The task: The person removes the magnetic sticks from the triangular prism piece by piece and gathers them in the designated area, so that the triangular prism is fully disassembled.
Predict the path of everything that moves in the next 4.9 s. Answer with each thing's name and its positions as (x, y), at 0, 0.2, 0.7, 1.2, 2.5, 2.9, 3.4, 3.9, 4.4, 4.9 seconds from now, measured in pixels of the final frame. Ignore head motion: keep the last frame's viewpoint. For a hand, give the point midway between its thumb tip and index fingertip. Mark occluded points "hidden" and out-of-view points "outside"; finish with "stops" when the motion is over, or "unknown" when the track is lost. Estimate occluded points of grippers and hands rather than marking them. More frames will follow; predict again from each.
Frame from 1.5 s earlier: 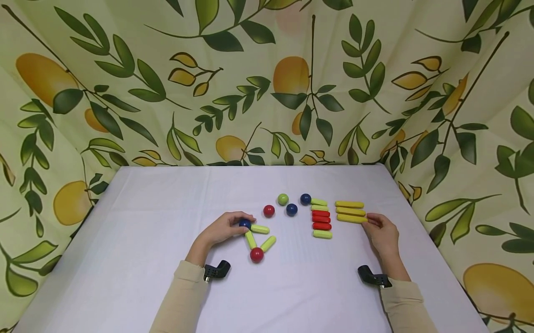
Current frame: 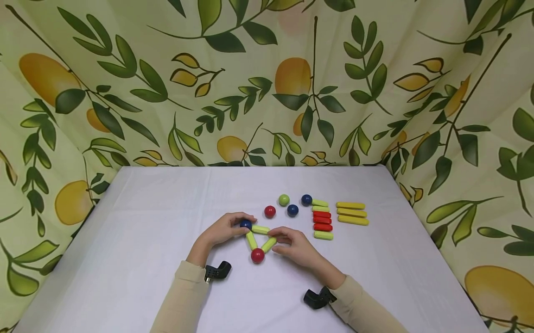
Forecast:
short lime-green magnetic stick: (269, 244) (269, 246) (270, 247) (274, 238) (324, 242) stops
right hand: (272, 243) (273, 246) (274, 246) (280, 239) (333, 245) (335, 245) (334, 240) (302, 233) (267, 229) (265, 232)

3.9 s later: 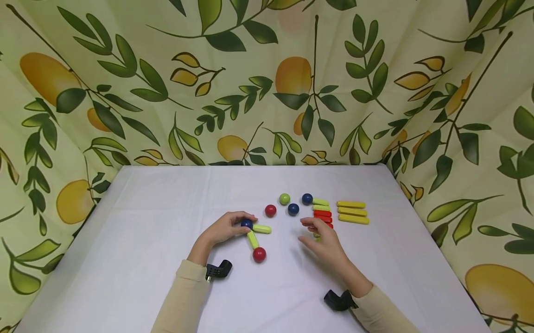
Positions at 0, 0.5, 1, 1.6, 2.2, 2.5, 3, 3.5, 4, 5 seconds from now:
short lime-green magnetic stick: (262, 228) (262, 228) (262, 228) (268, 221) (307, 231) (325, 244) stops
red magnetic ball: (259, 254) (259, 254) (259, 254) (264, 252) (271, 249) (272, 241) (275, 244) stops
dark blue magnetic ball: (247, 224) (247, 224) (246, 224) (247, 225) (247, 228) (241, 230) (244, 236) stops
left hand: (255, 227) (255, 226) (255, 226) (256, 227) (256, 233) (252, 234) (254, 239) (258, 242) stops
right hand: (303, 232) (268, 228) (266, 231) (272, 224) (312, 234) (332, 247) (335, 251) (339, 246) (309, 239) (276, 242)

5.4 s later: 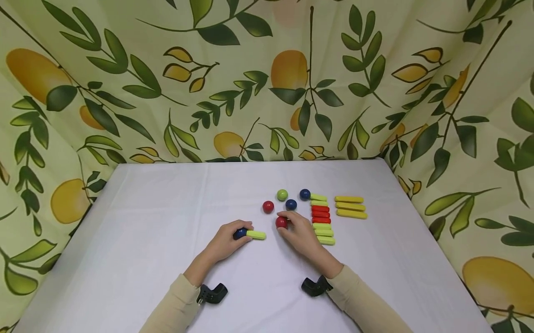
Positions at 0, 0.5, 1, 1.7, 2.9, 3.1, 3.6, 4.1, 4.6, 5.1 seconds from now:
short lime-green magnetic stick: (256, 235) (256, 234) (255, 235) (257, 237) (259, 236) (274, 230) (320, 244) (325, 246) stops
dark blue magnetic ball: (240, 233) (240, 233) (240, 233) (241, 236) (243, 236) (243, 233) (243, 234) (243, 233) (243, 233) (245, 221)
left hand: (255, 237) (255, 236) (254, 236) (256, 238) (256, 238) (255, 237) (256, 237) (255, 237) (253, 236) (255, 222)
right hand: (280, 223) (278, 217) (277, 218) (263, 241) (268, 238) (283, 233) (328, 246) (336, 250) (334, 244) (294, 249)

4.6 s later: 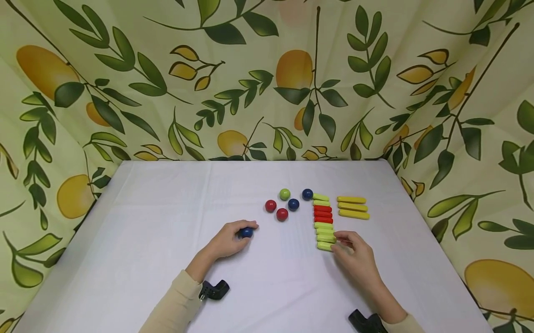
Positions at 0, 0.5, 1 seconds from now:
dark blue magnetic ball: (246, 231) (248, 220) (257, 191)
left hand: (256, 235) (257, 221) (265, 191)
right hand: (337, 244) (296, 248) (283, 258)

